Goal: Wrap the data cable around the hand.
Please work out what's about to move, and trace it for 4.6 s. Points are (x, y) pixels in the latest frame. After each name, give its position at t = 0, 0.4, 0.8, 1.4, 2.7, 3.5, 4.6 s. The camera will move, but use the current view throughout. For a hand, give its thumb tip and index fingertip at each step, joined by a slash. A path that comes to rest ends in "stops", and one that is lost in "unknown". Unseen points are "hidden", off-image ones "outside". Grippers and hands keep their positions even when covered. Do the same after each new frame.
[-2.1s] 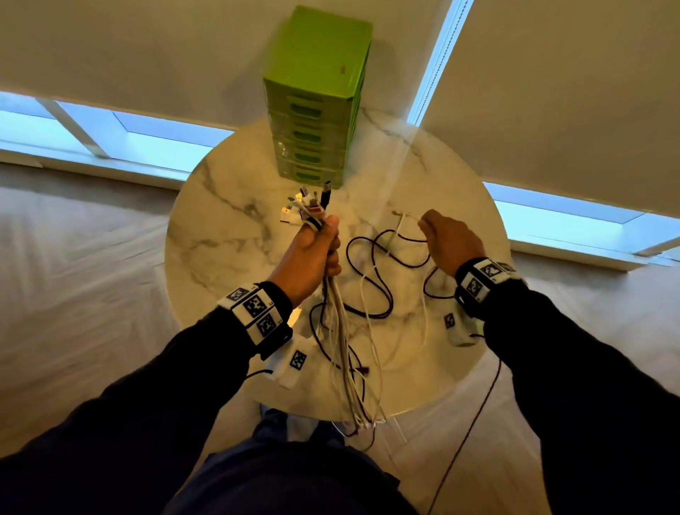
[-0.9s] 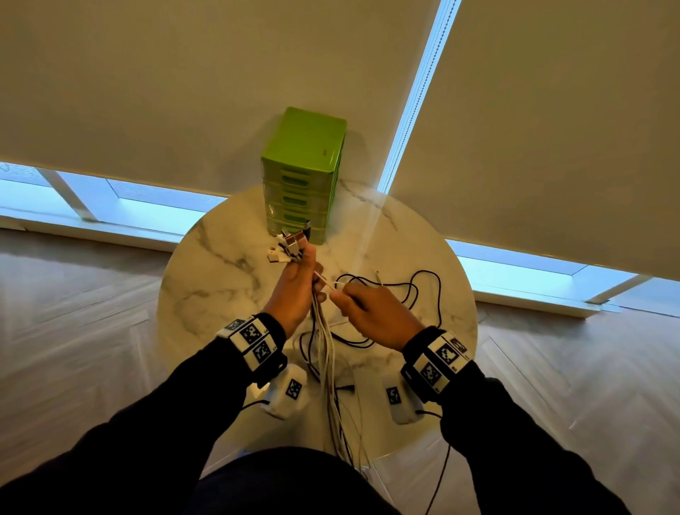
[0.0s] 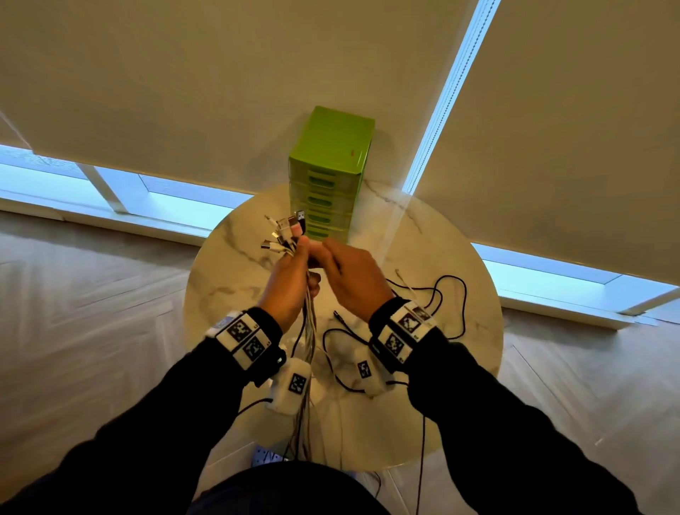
bundle of white and black data cables: (308, 313) (288, 279) (261, 285) (291, 302) (444, 352) (438, 338) (487, 362)
white data cable: (308, 244) (311, 284) (330, 272) (318, 258) (519, 399) (529, 419) hidden
left hand: (303, 235)/(324, 264) (264, 203)/(276, 224) (259, 192)/(278, 206) (300, 224)/(308, 208) (490, 285)/(490, 310) (482, 273)/(480, 299) (521, 292)/(511, 316)
right hand: (317, 243)/(316, 260) (324, 307)/(344, 339) (371, 287)/(383, 306) (326, 271)/(332, 292) (547, 453)/(545, 458) (552, 339)/(541, 351) (461, 401)/(473, 409)

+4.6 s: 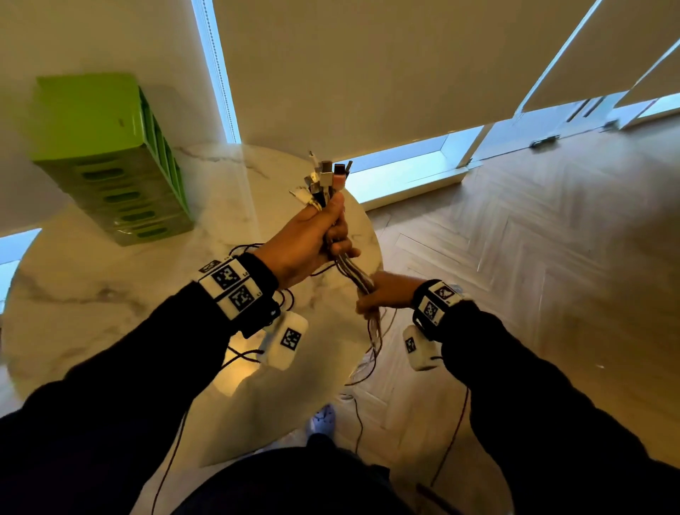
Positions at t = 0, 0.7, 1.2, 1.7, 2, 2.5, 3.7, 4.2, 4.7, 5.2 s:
bundle of white and black data cables: (351, 270) (331, 267) (392, 282) (471, 275) (513, 288) (441, 313) (199, 330) (198, 355) (209, 331) (204, 333)
black data cable: (287, 295) (287, 295) (287, 295) (287, 295) (287, 295) (287, 295) (287, 295) (252, 265) (221, 245) (208, 267)
left hand: (341, 196)/(341, 222) (318, 180)/(333, 211) (438, 209)/(443, 206) (466, 285)/(445, 278) (485, 334)/(471, 315) (448, 225)/(461, 232) (135, 263)/(142, 248) (147, 300)/(146, 281) (180, 280)/(168, 286) (149, 268)/(171, 282)
right hand: (354, 311)/(364, 311) (336, 340)/(349, 310) (398, 239)/(383, 246) (520, 255)/(523, 260) (566, 231)/(567, 240) (429, 271)/(441, 275) (284, 330)/(266, 322) (263, 316)/(254, 311) (197, 269)/(179, 268) (192, 301)/(193, 303)

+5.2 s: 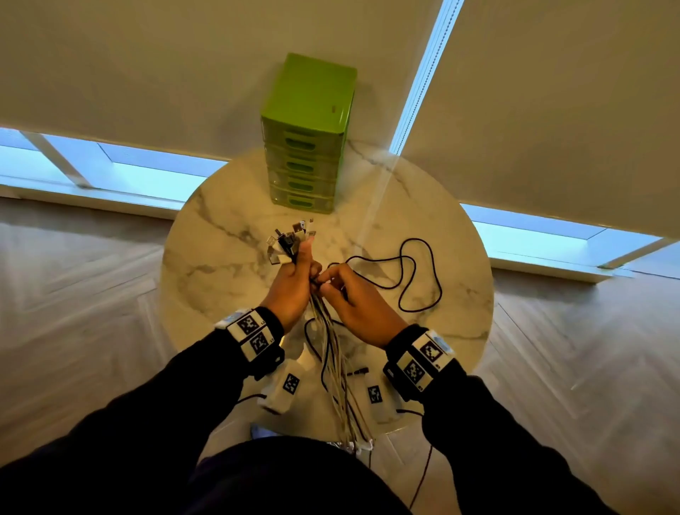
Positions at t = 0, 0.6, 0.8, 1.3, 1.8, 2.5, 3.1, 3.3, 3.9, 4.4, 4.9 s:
bundle of white and black data cables: (321, 316) (241, 280) (261, 297) (259, 273) (221, 275) (187, 216) (214, 205) (192, 198) (209, 203) (169, 199) (214, 185)
black data cable: (388, 276) (337, 285) (324, 217) (287, 270) (302, 217) (290, 277) (283, 306) (293, 322) (277, 192) (258, 251) (342, 219)
left hand: (307, 240)/(318, 260) (208, 170)/(221, 187) (258, 202)/(265, 218) (225, 183)/(239, 205) (211, 175)/(220, 199) (139, 149)/(152, 168) (232, 185)/(254, 211) (212, 189)/(217, 194) (236, 200)/(234, 225) (191, 186)/(203, 204) (241, 179)/(246, 200)
right hand: (325, 283)/(323, 285) (359, 297)/(364, 316) (336, 233)/(343, 255) (284, 275)/(299, 297) (314, 213)/(319, 229) (300, 290)/(313, 309) (243, 233)/(245, 237) (255, 264)/(268, 279) (297, 205)/(306, 226) (260, 262)/(272, 277) (384, 245)/(382, 262)

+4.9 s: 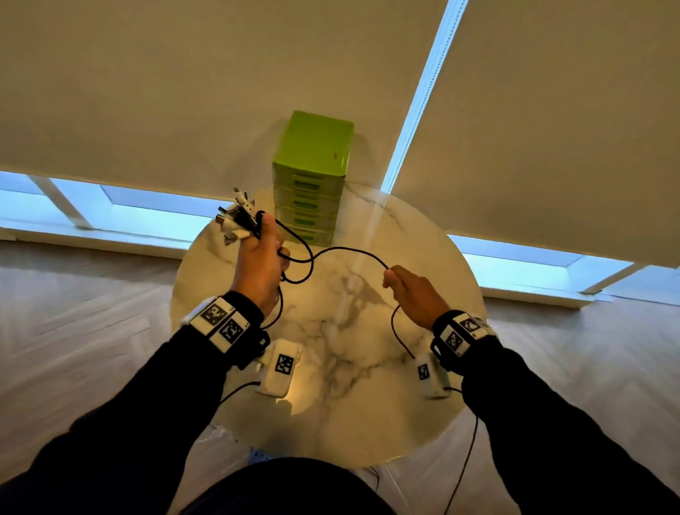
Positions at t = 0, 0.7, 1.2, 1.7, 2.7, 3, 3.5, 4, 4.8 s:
bundle of white and black data cables: (244, 221) (428, 358) (425, 345) (423, 343) (400, 327) (403, 328) (390, 325) (379, 321) (289, 273)
black data cable: (351, 250) (475, 357) (532, 326) (451, 339) (477, 297) (465, 357) (445, 308) (435, 378) (333, 348)
left hand: (266, 215)/(271, 233) (460, 299)/(465, 303) (463, 283)/(460, 294) (459, 279)/(455, 291) (436, 260)/(433, 282) (433, 251)/(426, 271) (418, 250)/(420, 272) (408, 247)/(404, 262) (297, 221)/(309, 234)
right hand: (388, 271)/(387, 287) (469, 393)/(461, 378) (550, 372)/(545, 396) (451, 345)/(448, 351) (501, 313)/(494, 327) (491, 391)/(498, 382) (463, 308)/(459, 327) (448, 453)/(451, 444) (281, 285)/(286, 288)

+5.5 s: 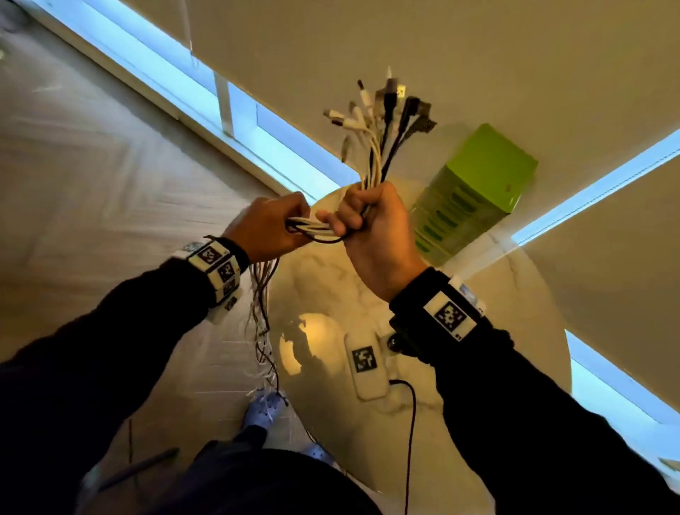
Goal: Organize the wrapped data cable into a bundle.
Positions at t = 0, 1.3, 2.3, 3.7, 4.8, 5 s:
bundle of white and black data cables: (319, 228) (440, 277) (445, 306) (450, 284) (424, 283) (424, 289)
left hand: (316, 234)/(304, 223) (487, 227)/(477, 247) (398, 290)/(392, 317) (415, 276)/(411, 269) (428, 253)/(442, 265) (421, 256)/(435, 267)
right hand: (355, 199)/(365, 209) (419, 277)/(415, 297) (523, 259)/(525, 276) (434, 282)/(428, 274) (393, 302)/(392, 304) (396, 299)/(387, 298)

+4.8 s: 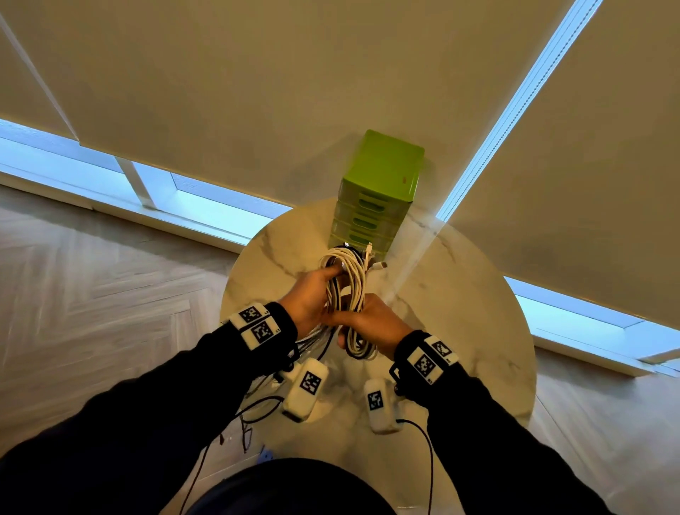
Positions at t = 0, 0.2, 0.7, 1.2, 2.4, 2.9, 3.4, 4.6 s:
bundle of white and black data cables: (350, 292) (352, 297) (376, 262) (393, 238) (360, 287) (351, 289) (354, 292) (408, 261)
left hand: (343, 264)/(362, 269) (339, 268)/(358, 272) (358, 338)/(362, 309) (365, 329)/(351, 334) (324, 304)/(319, 293) (324, 272)/(323, 269) (339, 272)/(346, 252) (345, 273)/(359, 324)
right hand: (326, 320)/(327, 322) (328, 316)/(321, 318) (354, 268)/(345, 272) (370, 226)/(375, 243) (350, 317)/(347, 314) (323, 308)/(329, 299) (328, 329)/(329, 301) (379, 267)/(378, 274)

